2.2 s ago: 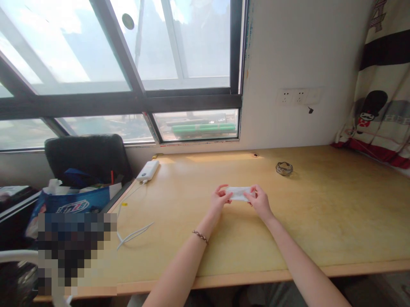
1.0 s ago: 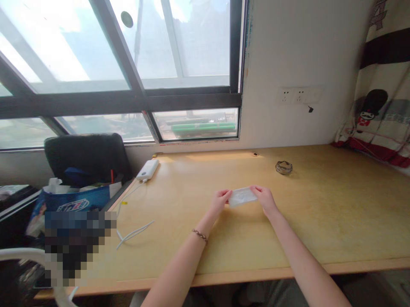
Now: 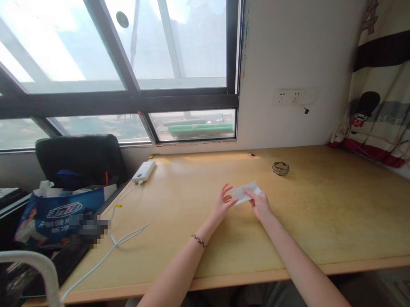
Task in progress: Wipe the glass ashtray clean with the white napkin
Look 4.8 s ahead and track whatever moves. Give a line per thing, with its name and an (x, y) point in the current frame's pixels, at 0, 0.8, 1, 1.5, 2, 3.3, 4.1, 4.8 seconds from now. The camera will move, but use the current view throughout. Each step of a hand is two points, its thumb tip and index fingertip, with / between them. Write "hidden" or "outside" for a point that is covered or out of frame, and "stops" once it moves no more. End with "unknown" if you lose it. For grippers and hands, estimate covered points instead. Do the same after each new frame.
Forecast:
folded white napkin: (245, 193) (238, 196) (241, 195) (287, 197) (297, 194) (292, 191) stops
left hand: (237, 200)/(232, 186) (228, 194)/(229, 196) (229, 194)/(231, 194) (230, 194)/(230, 199) (233, 197)/(231, 204) unknown
right hand: (246, 191)/(250, 185) (248, 190)/(247, 190) (250, 190)/(250, 190) (295, 190)/(296, 187) (288, 204)/(286, 198) (221, 200)/(218, 194) (226, 196)/(220, 194) (226, 197)/(219, 195)

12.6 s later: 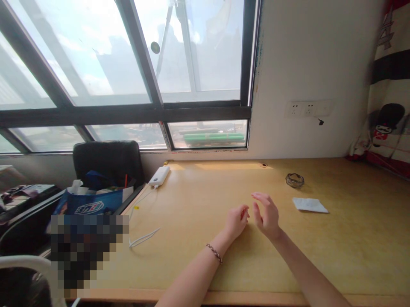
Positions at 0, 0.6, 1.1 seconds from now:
right hand: (258, 210)/(257, 201) (256, 204)/(253, 202) (289, 201)/(287, 199)

